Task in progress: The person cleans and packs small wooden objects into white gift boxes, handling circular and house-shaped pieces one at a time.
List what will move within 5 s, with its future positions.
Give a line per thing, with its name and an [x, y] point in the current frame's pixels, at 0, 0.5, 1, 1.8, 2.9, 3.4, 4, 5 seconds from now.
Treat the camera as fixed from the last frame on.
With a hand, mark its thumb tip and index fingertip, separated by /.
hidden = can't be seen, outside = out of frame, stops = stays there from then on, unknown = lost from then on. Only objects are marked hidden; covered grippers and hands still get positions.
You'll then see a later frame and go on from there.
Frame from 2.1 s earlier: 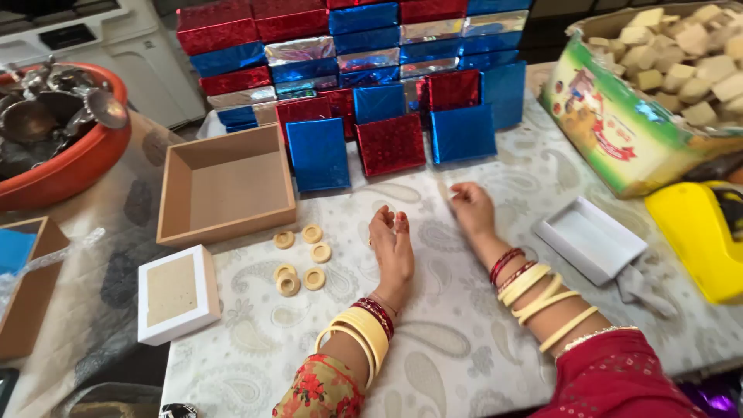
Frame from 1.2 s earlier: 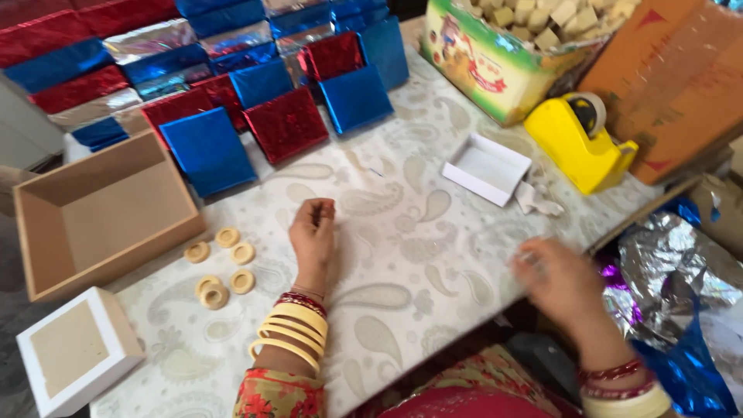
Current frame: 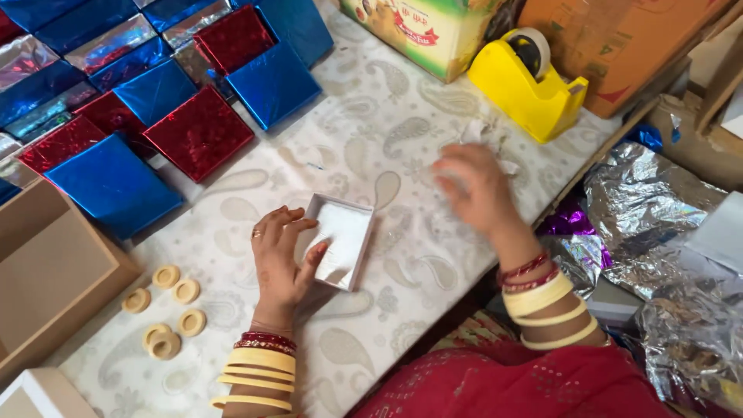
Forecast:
small white open box: [337, 242] [335, 232] [309, 218] [324, 201] [325, 200] [322, 201] [312, 196] [318, 204]
white wiping cloth: [492, 149] [358, 170] hidden hidden hidden [310, 193] hidden hidden
left hand: [327, 244]/[312, 221] [327, 241]/[281, 205] [336, 242]/[259, 211] [324, 250]/[260, 203] [326, 252]/[258, 204] [326, 254]/[286, 230] [243, 243]/[270, 224] [237, 245]/[262, 224]
right hand: [439, 180]/[437, 166] [363, 186]/[358, 175] [296, 194]/[291, 193] [300, 237]/[284, 233] [302, 232]/[290, 229] [321, 189]/[310, 191] [280, 264]/[264, 265] [268, 255]/[238, 254]

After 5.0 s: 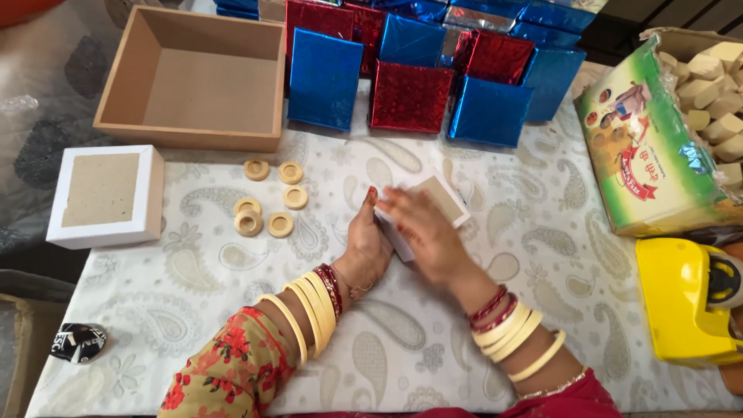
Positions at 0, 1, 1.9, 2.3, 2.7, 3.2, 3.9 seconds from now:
small white open box: [425, 214] [450, 209] [460, 224] [436, 233] [454, 213] [461, 187] [447, 211]
white wiping cloth: hidden hidden [443, 198] hidden hidden hidden [480, 198]
left hand: [368, 190]/[391, 191] [435, 249]/[428, 228] [460, 276]/[459, 251] [451, 263]/[447, 223] [446, 247]/[433, 230] [447, 248]/[434, 198] [434, 242]/[430, 229]
right hand: [397, 221]/[382, 200] [495, 168]/[456, 158] [483, 174]/[449, 192] [438, 214]/[447, 213] [500, 169]/[482, 186] [448, 201]/[472, 214] [501, 183]/[483, 181]

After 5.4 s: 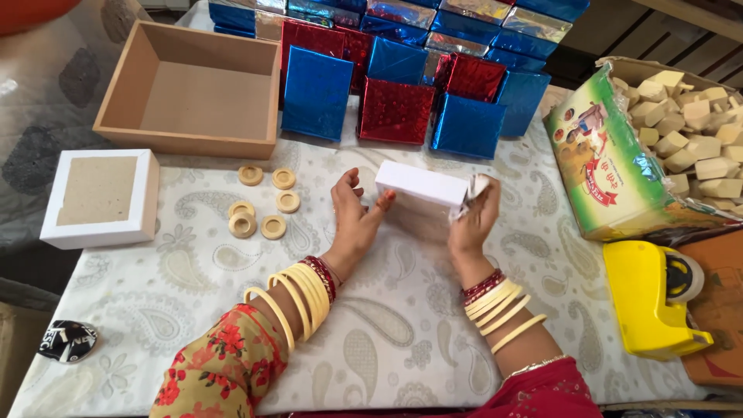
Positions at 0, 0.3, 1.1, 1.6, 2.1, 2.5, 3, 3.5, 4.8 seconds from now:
small white open box: [420, 193] [380, 199] [396, 226] [404, 211] [470, 164] [495, 192] [502, 173] [456, 190] [431, 201]
white wiping cloth: [471, 195] [401, 250] hidden hidden [458, 183] [471, 176] [473, 175] [464, 179] [455, 191]
round wooden disc: [240, 210] [240, 210] [240, 210] [240, 210] hidden hidden hidden hidden [263, 226]
left hand: [392, 200]/[355, 170] [348, 187]/[393, 189] [393, 203]/[411, 197] [399, 217]/[399, 165] [417, 209]/[376, 138] [415, 219]/[419, 158] [417, 213]/[413, 145] [372, 170]/[370, 150] [273, 218]/[267, 210]
right hand: [479, 190]/[477, 177] [418, 239]/[407, 233] [418, 206]/[415, 198] [398, 236]/[396, 224] [459, 183]/[465, 172] [470, 170]/[475, 163] [470, 172]/[474, 167] [464, 172]/[468, 168] [455, 184]/[461, 177]

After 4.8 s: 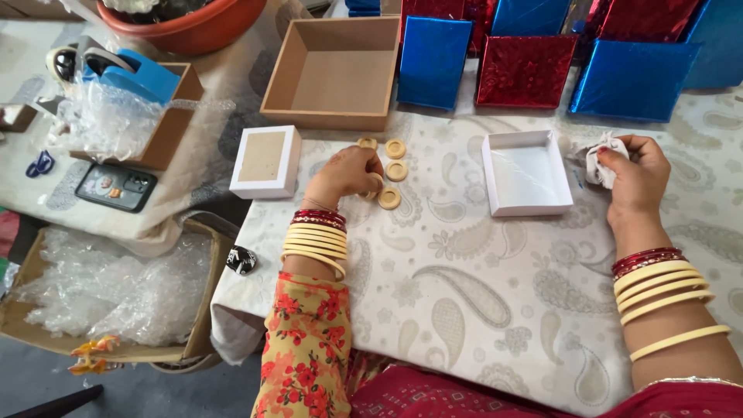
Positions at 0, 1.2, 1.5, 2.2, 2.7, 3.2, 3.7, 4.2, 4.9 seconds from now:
white wiping cloth: [601, 159] [495, 191] [507, 183] [506, 190] [503, 192] [492, 192] [495, 202] [465, 191] [439, 206]
round wooden disc: [369, 189] [460, 186] [494, 185] [486, 190] [488, 192] [492, 201] [496, 210] [490, 204] [480, 196]
left hand: [379, 182]/[376, 175] [486, 201]/[485, 186] [485, 200]/[485, 188] [480, 203]/[481, 193] [481, 192]/[482, 182] [472, 247]/[466, 243] [440, 281]/[435, 275] [385, 350]/[381, 343] [379, 380]/[375, 366]
right hand: [602, 150]/[613, 140] [511, 194]/[498, 167] [503, 195]/[496, 166] [507, 197]/[492, 169] [507, 201]/[498, 173] [498, 208]/[497, 176] [494, 210]/[489, 192] [472, 188]/[471, 180] [455, 216]/[440, 199]

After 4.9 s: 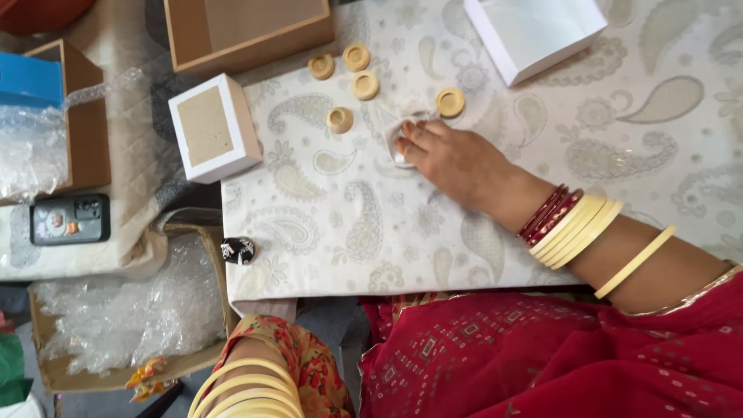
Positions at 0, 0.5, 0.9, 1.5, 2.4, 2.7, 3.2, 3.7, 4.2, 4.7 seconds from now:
white wiping cloth: [403, 149] [411, 160] [472, 111] [486, 89] [505, 88] [482, 102] [510, 90] [505, 87] [476, 107] [473, 110]
round wooden disc: hidden hidden [445, 122] [451, 102] [468, 111] [467, 113] [465, 116] [461, 111] hidden hidden
left hand: [396, 338]/[388, 327] [412, 305]/[400, 278] [409, 298]/[395, 262] [458, 109]/[458, 68] [463, 105]/[466, 82] [470, 114]/[467, 98] [471, 118]/[463, 105] [461, 117]/[460, 101] [458, 118]/[459, 95] [453, 115]/[447, 100]
right hand: [424, 155]/[402, 141] [423, 162]/[410, 154] [458, 135]/[457, 107] [478, 104]/[487, 82] [496, 96]/[485, 71] [499, 99]/[481, 72] [496, 98]/[481, 70] [486, 100]/[474, 73] [487, 103]/[469, 79] [479, 113]/[461, 81]

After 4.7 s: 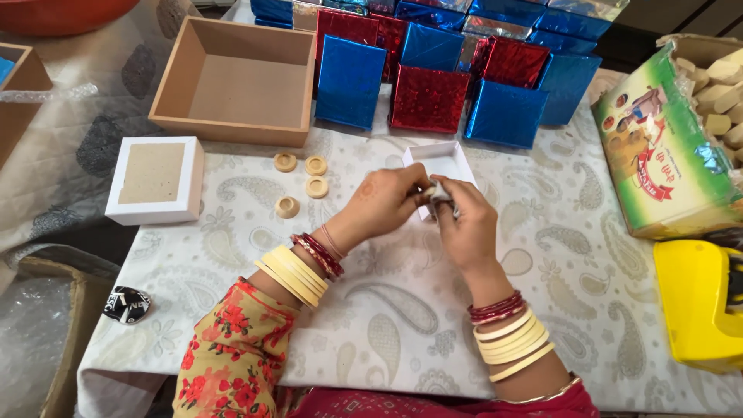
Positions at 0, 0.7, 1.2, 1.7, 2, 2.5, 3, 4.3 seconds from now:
round wooden disc: hidden [385, 221] [395, 222] [424, 202] [444, 187] hidden hidden hidden
left hand: [426, 196]/[423, 186] [384, 215]/[379, 199] [393, 228]/[394, 204] [414, 188]/[420, 175] [445, 193]/[442, 177] [444, 196]/[437, 185] [435, 194]/[434, 182] [430, 194]/[427, 185]
right hand: [444, 199]/[439, 175] [439, 196]/[438, 178] [433, 202]/[430, 179] [435, 201]/[430, 167] [451, 192]/[448, 169] [463, 188]/[459, 160] [458, 189]/[455, 159] [453, 196]/[447, 165]

